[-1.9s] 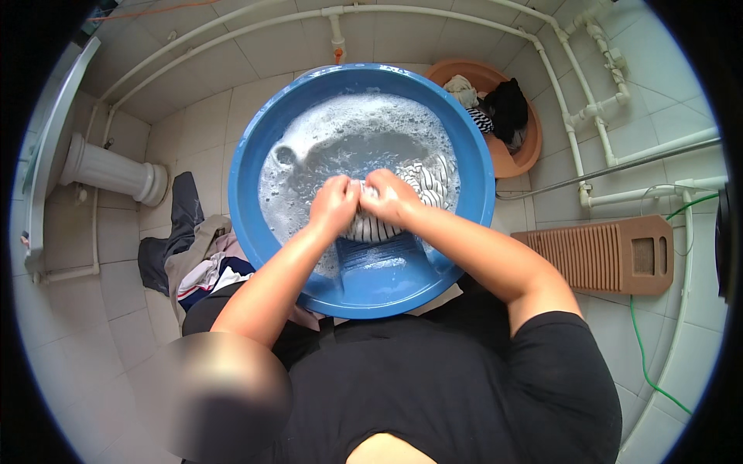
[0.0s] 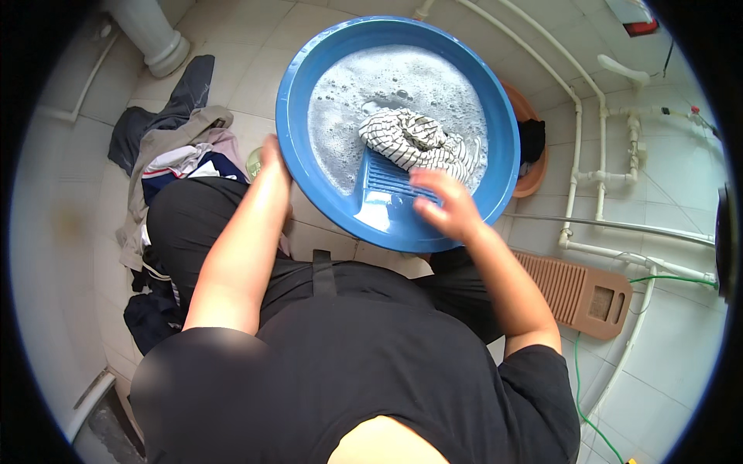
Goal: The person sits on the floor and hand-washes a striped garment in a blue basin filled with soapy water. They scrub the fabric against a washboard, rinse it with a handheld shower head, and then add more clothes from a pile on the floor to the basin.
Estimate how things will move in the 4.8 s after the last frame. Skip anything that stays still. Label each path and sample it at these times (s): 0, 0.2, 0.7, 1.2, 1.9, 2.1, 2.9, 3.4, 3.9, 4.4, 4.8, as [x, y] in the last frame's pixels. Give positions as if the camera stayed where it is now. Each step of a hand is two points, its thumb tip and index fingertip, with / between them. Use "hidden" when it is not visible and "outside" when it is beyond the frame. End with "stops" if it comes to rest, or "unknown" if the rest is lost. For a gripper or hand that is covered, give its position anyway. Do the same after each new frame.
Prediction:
white garment with thin black stripes: [416, 142] [416, 142] [446, 161] [447, 151] [399, 131] [414, 121] [415, 123] [395, 138] [378, 142] [375, 129] [377, 114]
left hand: [281, 119]/[293, 115] [271, 80]/[276, 76] [404, 154]/[401, 143] [405, 150]/[398, 142] [342, 100]/[327, 87] [373, 108]/[376, 88] [403, 137]/[415, 93] [398, 125]/[383, 136] [402, 139]/[393, 133] [402, 144]/[399, 139] [398, 148]/[394, 141]
right hand: [416, 210]/[415, 181] [421, 126]/[430, 111] [409, 174]/[414, 167] [408, 163]/[416, 154] [441, 133]/[450, 127] [446, 125]/[455, 116] [431, 105]/[429, 117] [429, 136]/[438, 140] [405, 153]/[409, 151] [405, 158]/[411, 160] [405, 164]/[411, 162]

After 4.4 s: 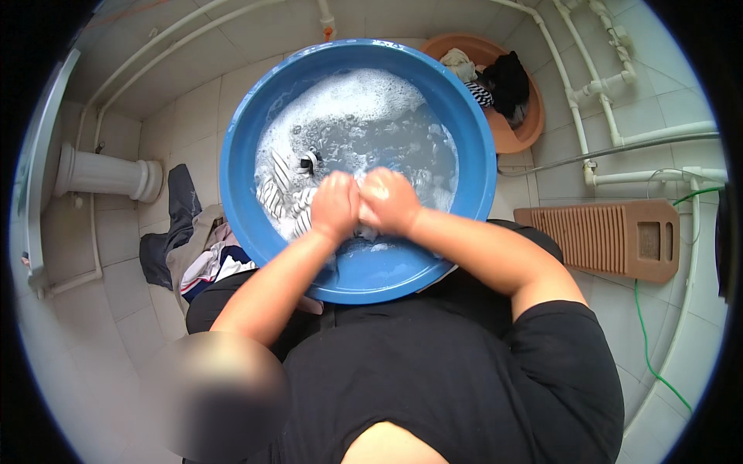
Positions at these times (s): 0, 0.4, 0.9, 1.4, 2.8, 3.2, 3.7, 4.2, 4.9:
white garment with thin black stripes: [313, 200] [304, 189] [302, 189] [321, 192] [350, 158] [347, 158] [347, 124] [350, 171] [361, 200]
left hand: [356, 186]/[351, 181] [350, 195]/[345, 189] [352, 190]/[349, 187] [324, 161]/[325, 164] [338, 164]/[317, 149] [329, 168]/[316, 150] [294, 141]/[306, 97] [271, 151]/[324, 138] [359, 194]/[349, 185]
right hand: [361, 202]/[370, 199] [363, 209]/[369, 203] [361, 196]/[369, 191] [346, 192]/[347, 159] [377, 150]/[389, 134] [379, 147]/[383, 132] [414, 109]/[366, 127] [383, 127]/[349, 132] [364, 205]/[368, 192]

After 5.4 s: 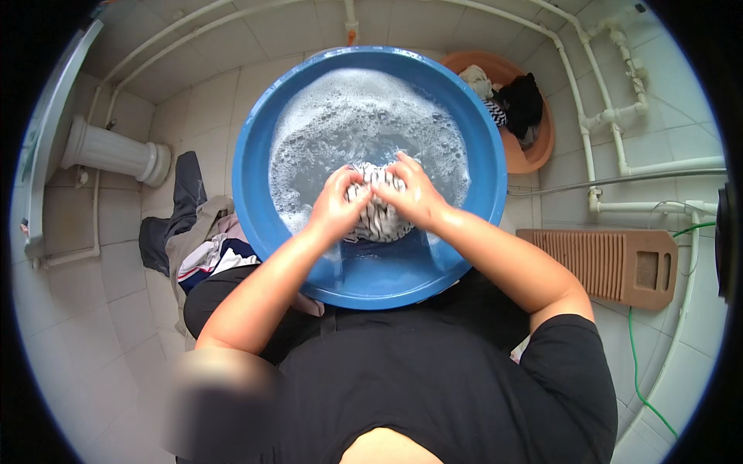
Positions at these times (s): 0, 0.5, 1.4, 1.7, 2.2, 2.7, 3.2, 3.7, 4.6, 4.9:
white garment with thin black stripes: [376, 206] [372, 204] [375, 210] [377, 224] [371, 217] [363, 195] [529, 83] [509, 98] stops
metal shower hose: [609, 181] [609, 181] [609, 181] [609, 181] [609, 181] [609, 181] [609, 181] [625, 203] [639, 263] [572, 274]
left hand: [371, 188]/[362, 184] [373, 171]/[364, 176] [384, 223]/[365, 208] [376, 206]/[367, 200] [369, 192]/[364, 186] [373, 142]/[374, 150] [421, 169]/[426, 166] [382, 207]/[386, 205] [503, 136]/[525, 157] [378, 77]/[394, 98]
right hand: [377, 188]/[389, 172] [376, 170]/[384, 165] [373, 245]/[387, 214] [379, 209]/[394, 209] [380, 189]/[386, 186] [402, 210]/[398, 164] [588, 120]/[563, 102] [590, 207]/[593, 203] [604, 230]/[613, 216] [554, 255]/[552, 236]

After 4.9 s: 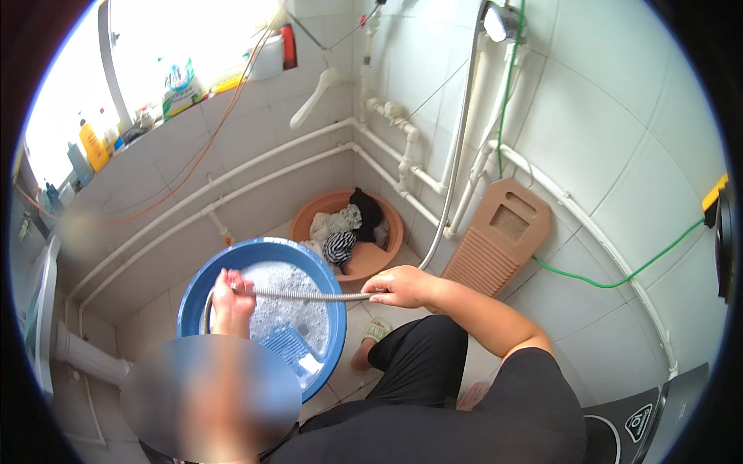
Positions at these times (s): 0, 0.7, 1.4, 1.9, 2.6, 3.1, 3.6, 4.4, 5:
metal shower hose: [360, 296] [370, 269] [350, 305] [339, 316] [321, 329] [320, 326] [333, 315] [354, 292] [368, 286]
large white shirt: hidden hidden outside outside [226, 462] [215, 460] outside [139, 362] [223, 334]
left hand: [219, 267]/[228, 275] [266, 316]/[273, 314] [285, 328]/[304, 334] [157, 386]/[162, 381] outside outside outside/[116, 461] [38, 313]/[38, 288] [176, 356]/[180, 350]
right hand: [374, 297]/[367, 287] [497, 28]/[484, 24] [294, 342]/[281, 321] [291, 327]/[291, 318] [283, 316]/[284, 311] [284, 321]/[284, 316] [282, 320]/[282, 315] [285, 305]/[282, 296] [305, 297]/[301, 289]

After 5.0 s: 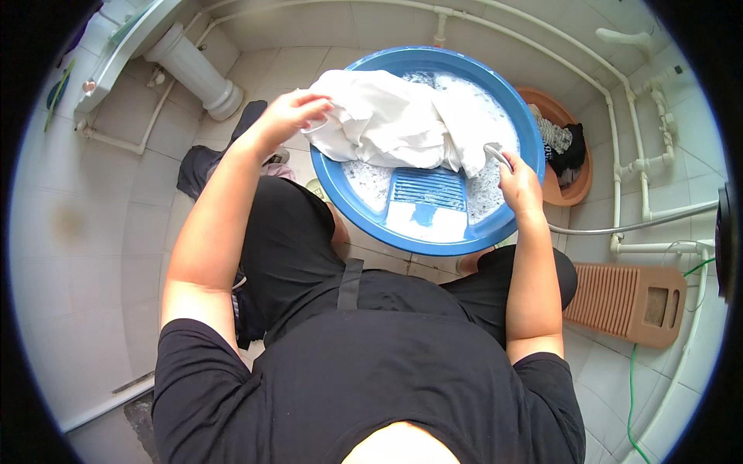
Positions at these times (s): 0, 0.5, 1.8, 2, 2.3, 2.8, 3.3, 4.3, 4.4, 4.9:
metal shower hose: [586, 232] [604, 232] [625, 232] [618, 230] [627, 233] [627, 233] [606, 231] [628, 231] [636, 232] [640, 226]
large white shirt: [395, 122] [368, 109] stops
purple and white striped garment: hidden hidden hidden hidden [263, 299] [210, 236] [200, 151] [455, 166] stops
small white garment: hidden hidden hidden hidden hidden hidden hidden [247, 287] [247, 287] [264, 290]
dark navy garment: [189, 330] [189, 330] [189, 330] [189, 330] [209, 321] [179, 305] [225, 301] stops
left hand: [326, 103]/[332, 100] [229, 230]/[233, 232] [239, 250]/[233, 248] [242, 296]/[244, 298] [260, 286]/[260, 289] [159, 248]/[160, 243] [139, 160]/[138, 151] [258, 289]/[257, 286] [259, 294]/[254, 288] [270, 288]/[264, 287]
right hand: [505, 166]/[504, 155] [512, 167]/[516, 154] [516, 164]/[518, 155] [518, 171]/[520, 162] [514, 169]/[516, 161] [506, 166]/[507, 157] [509, 174]/[510, 161] [523, 171]/[522, 164] stops

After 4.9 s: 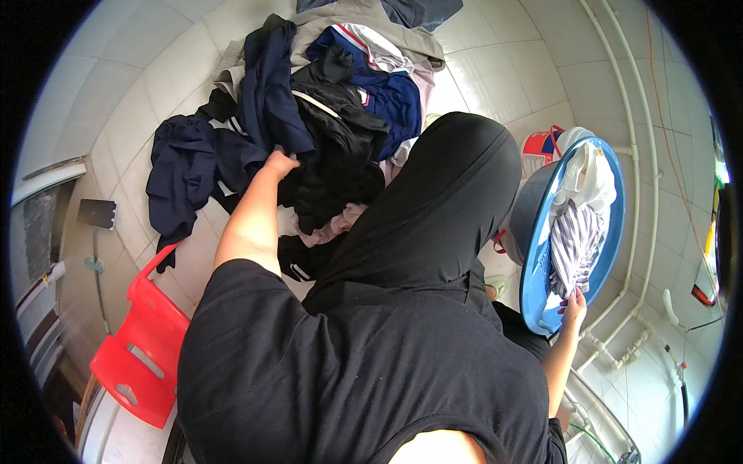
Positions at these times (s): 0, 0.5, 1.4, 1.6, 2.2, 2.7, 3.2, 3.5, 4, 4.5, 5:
metal shower hose: [587, 387] [579, 382] [568, 366] [574, 374] [589, 385] [589, 384] [589, 385] [589, 383] [588, 381] [588, 375] [582, 377]
small white garment: [282, 152] [192, 55] [587, 244] stops
dark navy garment: [238, 137] [200, 159] stops
black jacket with white lettering: [331, 116] [331, 116] [331, 116] [331, 116] [315, 118] [222, 87] [283, 40] stops
black garment: [333, 183] [333, 183] [333, 183] [333, 183] [333, 183] [333, 183] [332, 145] [303, 113] [228, 80] [210, 83] [210, 83]
blue and white jersey with red trim: [381, 81] [381, 81] [381, 81] [381, 81] [381, 81] [381, 81] [381, 81] [381, 81] [381, 81] [385, 84] [393, 103]
left hand: [299, 161]/[288, 151] [105, 86]/[150, 36] [616, 91]/[611, 82] [375, 102]/[354, 81] [338, 130]/[320, 131] [160, 63]/[149, 80] [352, 141]/[308, 136] [245, 73]/[241, 75] [275, 102]/[271, 100] [406, 147]/[405, 137] [397, 139]/[397, 128]

